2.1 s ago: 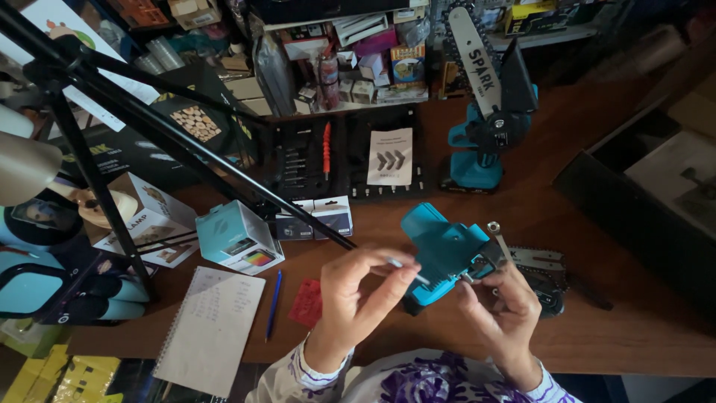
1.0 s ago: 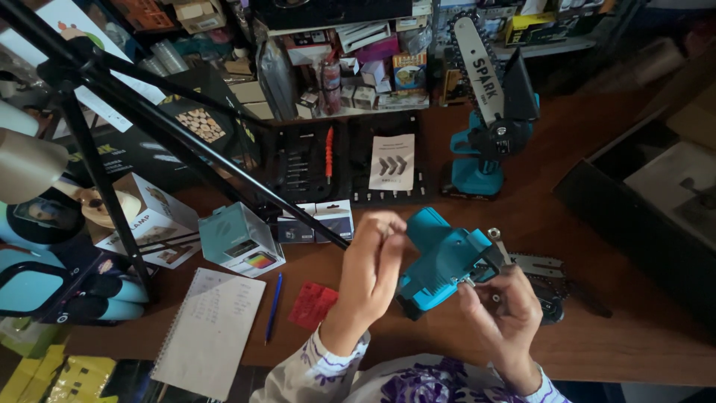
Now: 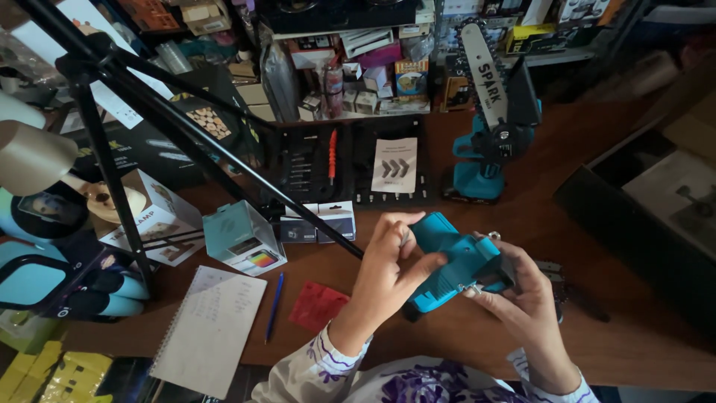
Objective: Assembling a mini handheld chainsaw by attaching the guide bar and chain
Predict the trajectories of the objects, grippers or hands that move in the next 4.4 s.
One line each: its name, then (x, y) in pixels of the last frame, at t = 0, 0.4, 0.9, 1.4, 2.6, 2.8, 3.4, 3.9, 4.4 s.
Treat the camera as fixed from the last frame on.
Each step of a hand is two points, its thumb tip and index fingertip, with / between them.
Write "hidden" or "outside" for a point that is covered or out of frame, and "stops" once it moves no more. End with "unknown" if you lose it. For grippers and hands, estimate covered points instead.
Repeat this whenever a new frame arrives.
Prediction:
left hand: (439, 256)/(405, 261) (439, 255)/(415, 240) (434, 255)/(419, 217) (437, 242)/(402, 238) (445, 249)/(406, 240) (441, 258)/(419, 224) (438, 269)/(404, 262) (443, 271)/(409, 257) (372, 232)/(385, 233)
right hand: (467, 293)/(485, 246) (467, 294)/(486, 244) (462, 293)/(480, 239) (478, 268)/(489, 232) (468, 273)/(475, 230) (467, 283)/(471, 226) (464, 298)/(461, 232) (470, 297)/(469, 231) (468, 306)/(477, 240)

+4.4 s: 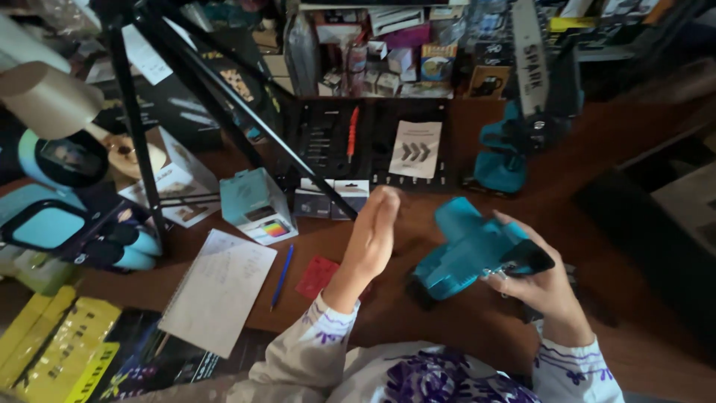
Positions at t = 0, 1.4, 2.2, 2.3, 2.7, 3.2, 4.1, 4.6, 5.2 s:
teal mini chainsaw body with black guard: (472, 253) (477, 227) (464, 221) (463, 221) (466, 222) (482, 219) stops
SPARK guide bar with chain: hidden (520, 257) (531, 238) (552, 226) (591, 213) (661, 240) (421, 230) (437, 237) (433, 230)
silver socket wrench: (511, 241) (511, 241) (539, 243) (553, 230) (590, 246) stops
left hand: (393, 202)/(404, 205) (464, 255)/(445, 239) (452, 243)/(440, 229) (450, 243)/(439, 230) (453, 243)/(441, 232) (442, 255)/(431, 216) (420, 245)/(389, 265) (439, 247)/(432, 241) (436, 248)/(424, 251)
right hand: (480, 285)/(496, 222) (531, 260)/(535, 253) (550, 245)/(556, 240) (568, 239)/(577, 235) (614, 229)/(626, 228) (650, 258)/(664, 256) (475, 273)/(483, 263) (479, 269)/(487, 266) (481, 266)/(488, 260)

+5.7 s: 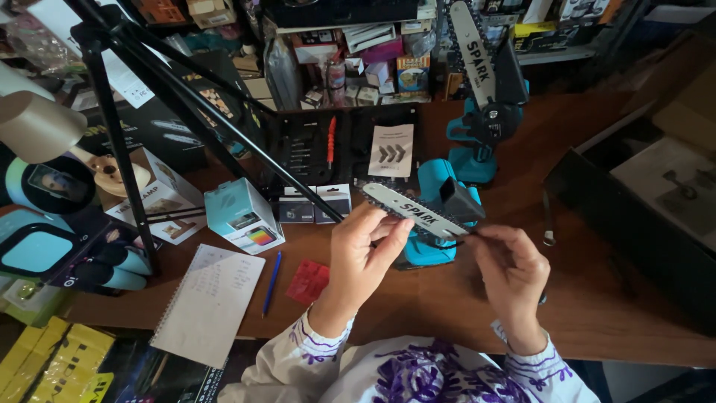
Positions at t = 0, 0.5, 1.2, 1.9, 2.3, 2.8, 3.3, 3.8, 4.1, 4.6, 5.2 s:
teal mini chainsaw body with black guard: (443, 206) (443, 206) (443, 206) (426, 208) (426, 208) (433, 213) (430, 211) (434, 210) (434, 209) (434, 210) (425, 220)
SPARK guide bar with chain: (414, 213) (408, 215) (410, 210) (410, 211) (410, 204) (414, 213) (418, 214) (417, 217) (412, 216) (408, 212) (410, 164)
left hand: (406, 224)/(402, 202) (399, 224)/(396, 204) (409, 223)/(397, 207) (414, 219)/(402, 202) (413, 215)/(401, 196) (426, 220)/(418, 199) (420, 222)/(414, 198) (421, 224)/(413, 206) (416, 224)/(403, 204) (412, 223)/(402, 206) (418, 179)/(402, 178)
right hand: (468, 238)/(478, 233) (464, 239)/(472, 235) (463, 232)/(480, 225) (467, 218)/(468, 173) (494, 206)/(482, 190) (471, 221)/(474, 189) (494, 223)/(482, 202) (478, 232)/(469, 218) (473, 234)/(470, 212) (461, 242)/(472, 216) (443, 222)/(465, 183)

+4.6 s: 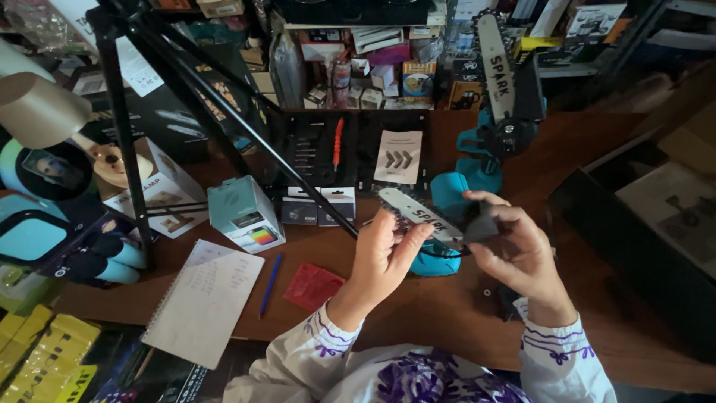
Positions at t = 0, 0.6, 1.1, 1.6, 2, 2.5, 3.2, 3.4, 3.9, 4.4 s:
SPARK guide bar with chain: (421, 217) (428, 169) (417, 158) (413, 157) (407, 163) (404, 171) (408, 187) (405, 188) (405, 188) (415, 177)
left hand: (425, 229)/(415, 211) (436, 185)/(419, 183) (432, 200)/(413, 174) (443, 202)/(435, 179) (444, 203)/(432, 184) (441, 206)/(432, 183) (449, 211)/(440, 187) (449, 212)/(439, 183) (425, 209)/(418, 206) (430, 200)/(424, 199)
right hand: (472, 250)/(485, 225) (454, 230)/(479, 192) (451, 217)/(471, 178) (448, 214)/(467, 177) (451, 213)/(468, 177) (455, 216)/(469, 184) (462, 219)/(473, 186) (461, 221)/(472, 187) (462, 222)/(473, 194) (459, 223)/(476, 193)

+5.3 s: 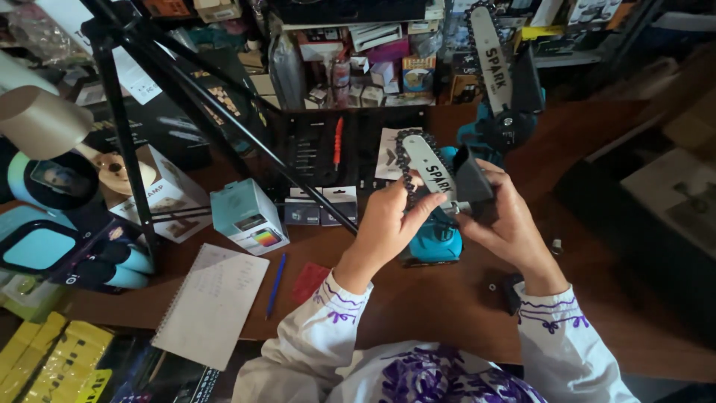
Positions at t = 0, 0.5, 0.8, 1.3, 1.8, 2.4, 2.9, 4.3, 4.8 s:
left hand: (439, 196)/(425, 191) (446, 203)/(433, 180) (450, 203)/(436, 194) (449, 203)/(433, 196) (449, 206)/(438, 194) (449, 205)/(440, 188) (449, 202)/(434, 192) (451, 202)/(429, 197) (450, 201)/(431, 198)
right hand: (457, 219)/(475, 190) (454, 218)/(474, 184) (454, 217)/(474, 183) (468, 218)/(473, 192) (474, 210)/(469, 190) (461, 225)/(469, 181) (481, 211)/(467, 183) (465, 232)/(482, 166) (471, 222)/(478, 168)

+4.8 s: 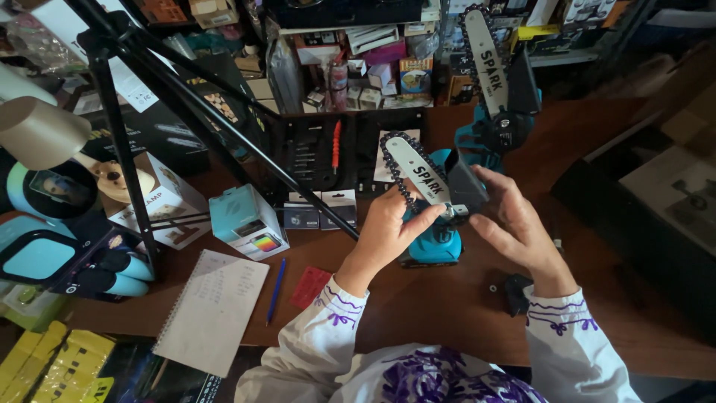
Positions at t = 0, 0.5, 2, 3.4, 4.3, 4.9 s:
SPARK guide bar with chain: (417, 171) (418, 168) (431, 173) (427, 187) stops
left hand: (448, 205)/(429, 202) (446, 203)/(432, 199) (436, 173)/(411, 196) (418, 190)/(410, 197) (420, 187)/(410, 195) (423, 186)/(410, 195)
right hand: (470, 224)/(475, 171) (462, 193)/(462, 165) (480, 184)/(480, 178) stops

